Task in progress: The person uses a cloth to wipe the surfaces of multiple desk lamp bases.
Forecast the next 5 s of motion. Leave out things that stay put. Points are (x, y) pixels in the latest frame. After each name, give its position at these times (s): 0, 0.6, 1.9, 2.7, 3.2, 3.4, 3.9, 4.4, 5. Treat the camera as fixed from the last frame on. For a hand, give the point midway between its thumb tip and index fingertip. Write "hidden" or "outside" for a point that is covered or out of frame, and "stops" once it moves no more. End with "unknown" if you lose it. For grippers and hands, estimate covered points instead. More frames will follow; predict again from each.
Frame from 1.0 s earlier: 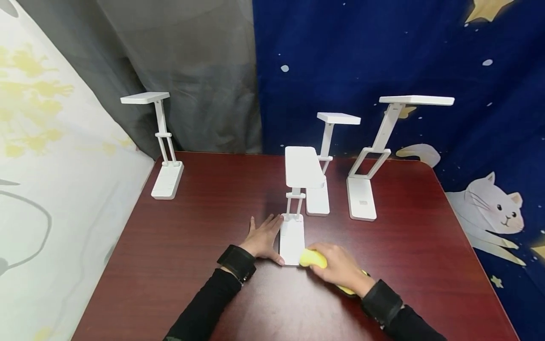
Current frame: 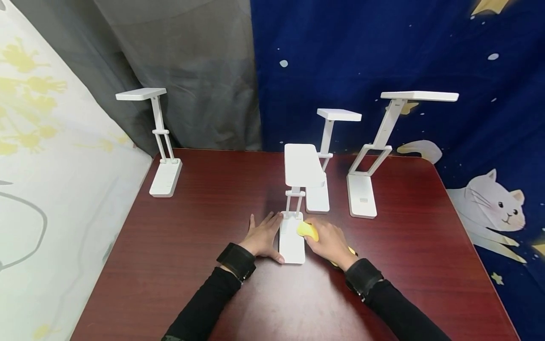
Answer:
yellow cleaning sponge cloth: (325, 243) (328, 259) (307, 281) (334, 288) (306, 283) (316, 284) (334, 283) (352, 272) (357, 272)
white folding desk lamp: (295, 194) (295, 194) (295, 194) (295, 194) (295, 194) (295, 194) (295, 194) (292, 191) (283, 181)
right hand: (310, 231) (311, 248) (287, 278) (308, 280) (285, 278) (294, 278) (314, 273) (333, 259) (338, 258)

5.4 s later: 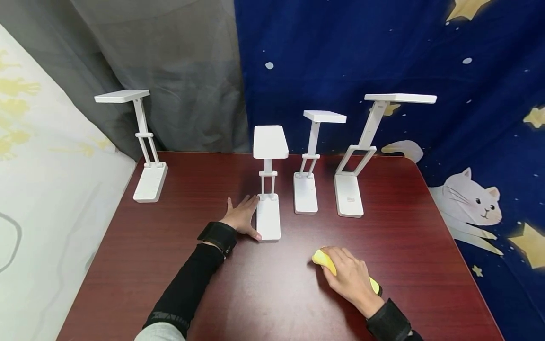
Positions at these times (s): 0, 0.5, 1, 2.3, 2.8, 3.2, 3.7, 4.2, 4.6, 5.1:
white folding desk lamp: (268, 174) (267, 165) (268, 156) (268, 150) stops
left hand: (263, 217) (263, 208) (263, 197) (260, 190) (242, 191) (222, 192) (198, 193) (186, 191) (172, 190) (166, 190)

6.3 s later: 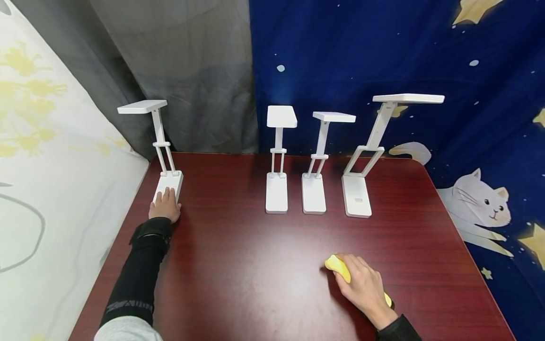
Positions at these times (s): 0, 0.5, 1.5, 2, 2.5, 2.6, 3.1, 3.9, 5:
yellow cleaning sponge cloth: (358, 280) (361, 285) (365, 293) (364, 292) (364, 291) (364, 291) (364, 290) (361, 286) (319, 251)
white folding desk lamp: (161, 144) (168, 155) (203, 201) (231, 215) (256, 216) (262, 214) (285, 205) (291, 201) (289, 200)
left hand: (179, 197) (182, 210) (216, 265) (242, 285) (269, 287) (274, 285) (298, 273) (300, 266) (285, 248)
right hand: (341, 266) (345, 269) (349, 275) (347, 275) (349, 275) (348, 274) (348, 272) (345, 269) (302, 241)

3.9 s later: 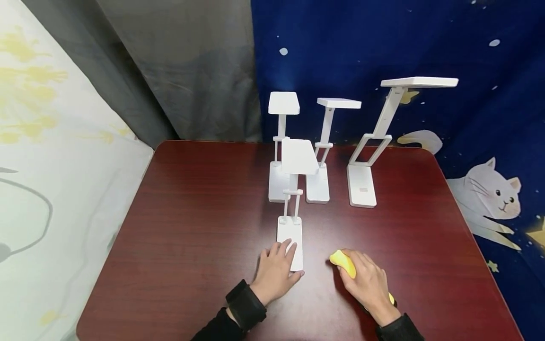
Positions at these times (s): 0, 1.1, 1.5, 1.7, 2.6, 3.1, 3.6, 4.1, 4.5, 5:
yellow cleaning sponge cloth: (362, 278) (321, 242) (318, 241) (318, 243) (327, 271) (331, 276) (306, 239) (305, 241) (306, 245) (308, 257)
left hand: (302, 257) (287, 238) (287, 238) unknown
right hand: (346, 260) (304, 231) (300, 230) (301, 233) (305, 262) (307, 269) (287, 233) (285, 234) (286, 240) (288, 252)

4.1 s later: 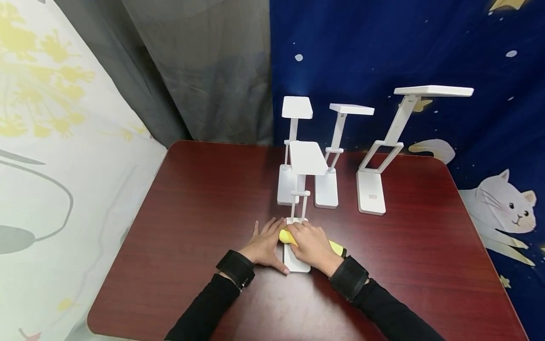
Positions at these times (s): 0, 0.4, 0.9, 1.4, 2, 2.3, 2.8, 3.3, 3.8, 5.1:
yellow cleaning sponge cloth: (313, 243) (314, 248) (315, 260) (318, 271) (324, 278) (346, 240) (335, 238) (336, 251) (338, 266) (329, 241)
right hand: (293, 236) (294, 242) (295, 254) (296, 266) (304, 267) (329, 227) (319, 227) (317, 239) (317, 256) (319, 221)

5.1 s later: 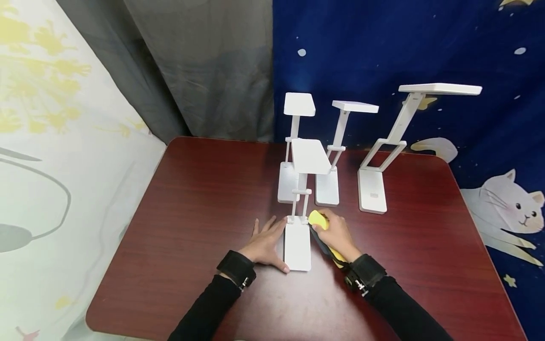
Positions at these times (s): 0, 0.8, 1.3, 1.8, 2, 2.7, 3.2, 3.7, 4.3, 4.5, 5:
yellow cleaning sponge cloth: (330, 241) (336, 264) (339, 279) (324, 288) (309, 285) (321, 291) (341, 291) (306, 284) (327, 288) (332, 289) (354, 280)
right hand: (320, 221) (318, 250) (317, 267) (301, 290) (287, 290) (299, 287) (315, 287) (285, 287) (305, 287) (309, 286) (332, 271)

